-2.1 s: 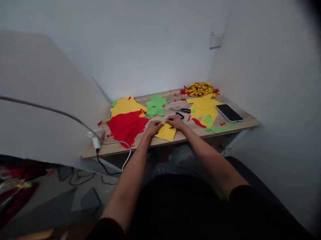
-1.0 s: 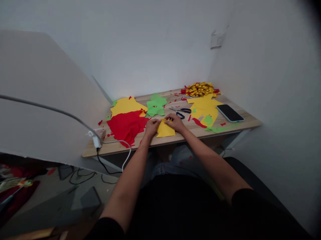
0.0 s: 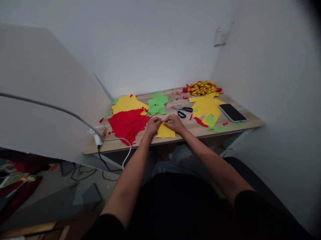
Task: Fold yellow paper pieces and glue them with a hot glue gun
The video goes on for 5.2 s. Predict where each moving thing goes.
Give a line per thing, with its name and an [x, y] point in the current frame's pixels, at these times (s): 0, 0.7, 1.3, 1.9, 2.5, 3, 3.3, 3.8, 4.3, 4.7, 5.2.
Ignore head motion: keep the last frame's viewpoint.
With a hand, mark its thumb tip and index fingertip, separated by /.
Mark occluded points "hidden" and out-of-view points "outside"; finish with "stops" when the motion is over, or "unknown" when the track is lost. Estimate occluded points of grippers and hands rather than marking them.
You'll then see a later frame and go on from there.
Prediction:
left hand: [163, 119]/[162, 122] [165, 120]/[163, 121] [166, 120]/[166, 122] [167, 125]/[166, 118] [167, 122]/[168, 121] [165, 121]/[165, 120] [164, 119]/[166, 122] [167, 124]/[166, 120] [166, 121]/[166, 120] [167, 124]/[165, 119] [165, 121]/[166, 120]
right hand: [164, 123]/[164, 123] [168, 118]/[165, 119] [164, 121]/[167, 124] stops

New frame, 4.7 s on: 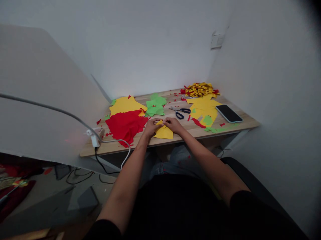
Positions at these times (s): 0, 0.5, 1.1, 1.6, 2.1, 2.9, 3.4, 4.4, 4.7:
folded yellow paper piece: [164, 131] [164, 131] [164, 131] [165, 132] [162, 131] [162, 129] [164, 130] [158, 117] [160, 115]
left hand: [165, 125]/[163, 120] [163, 122]/[164, 121] [162, 122]/[161, 120] [164, 123]/[162, 124] [162, 120]/[160, 122] [159, 119]/[157, 120] [161, 119]/[160, 122] [150, 116]/[148, 118] [154, 118]/[149, 118]
right hand: [163, 123]/[163, 125] [162, 122]/[165, 125] [163, 121]/[164, 124] [162, 123]/[165, 125] [162, 123]/[164, 126] [162, 122]/[163, 122] [163, 122]/[163, 123] [167, 121]/[165, 116] [160, 127]/[162, 126]

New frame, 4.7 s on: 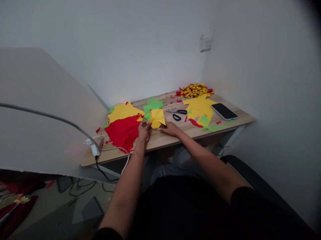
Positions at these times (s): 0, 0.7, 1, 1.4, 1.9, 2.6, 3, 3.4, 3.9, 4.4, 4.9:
left hand: [152, 121]/[147, 122] [165, 122]/[162, 120] [162, 122]/[159, 121] [161, 121]/[159, 121] [164, 124]/[161, 121] [162, 122]/[159, 121] [162, 122]/[159, 121] [161, 121]/[159, 120] [161, 122]/[159, 121] [161, 121]/[161, 123] [165, 123]/[163, 122]
right hand: [158, 129]/[160, 128] [165, 119]/[166, 118] [163, 121]/[161, 120] [163, 122]/[163, 117] [164, 120]/[164, 116] [163, 120]/[164, 120] [163, 120]/[163, 121] [162, 121]/[162, 121] [162, 122]/[162, 123] [164, 119]/[164, 123] [163, 120]/[165, 124]

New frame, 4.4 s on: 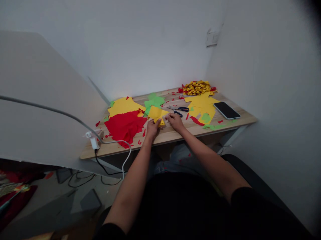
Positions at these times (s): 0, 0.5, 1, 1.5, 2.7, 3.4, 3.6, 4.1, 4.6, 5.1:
folded yellow paper piece: [158, 115] [163, 112] [163, 113] [166, 123] [162, 126] [163, 125] [162, 125] [162, 125] [163, 126] [166, 125]
left hand: [162, 118]/[161, 120] [166, 121]/[164, 119] [164, 120]/[161, 121] [162, 127]/[163, 126] [159, 136]/[163, 132] [158, 137]/[163, 131] [157, 137]/[164, 132] [156, 138]/[162, 131] [157, 139]/[163, 133] [160, 138]/[164, 133]
right hand: [165, 116]/[165, 120] [164, 117]/[166, 121] [168, 119]/[164, 113] [165, 130]/[165, 130] [164, 127]/[164, 127] [162, 128]/[165, 127] [162, 128]/[165, 127] [163, 128]/[164, 127] [165, 126]/[163, 122] [168, 135]/[167, 129]

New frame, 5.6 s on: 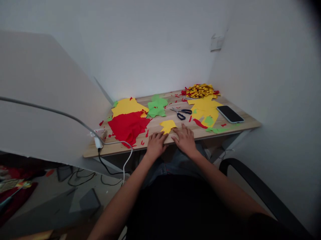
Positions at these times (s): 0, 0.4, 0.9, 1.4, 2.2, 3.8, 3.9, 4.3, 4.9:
folded yellow paper piece: [168, 126] [168, 133] [169, 113] [164, 119] [164, 119] [167, 121] stops
left hand: [167, 145]/[168, 134] [168, 142]/[170, 141] [159, 121]/[161, 120] [164, 123]/[163, 127] unknown
right hand: [173, 136]/[173, 129] [176, 138]/[176, 142] [165, 120]/[166, 124] [164, 126]/[168, 128] stops

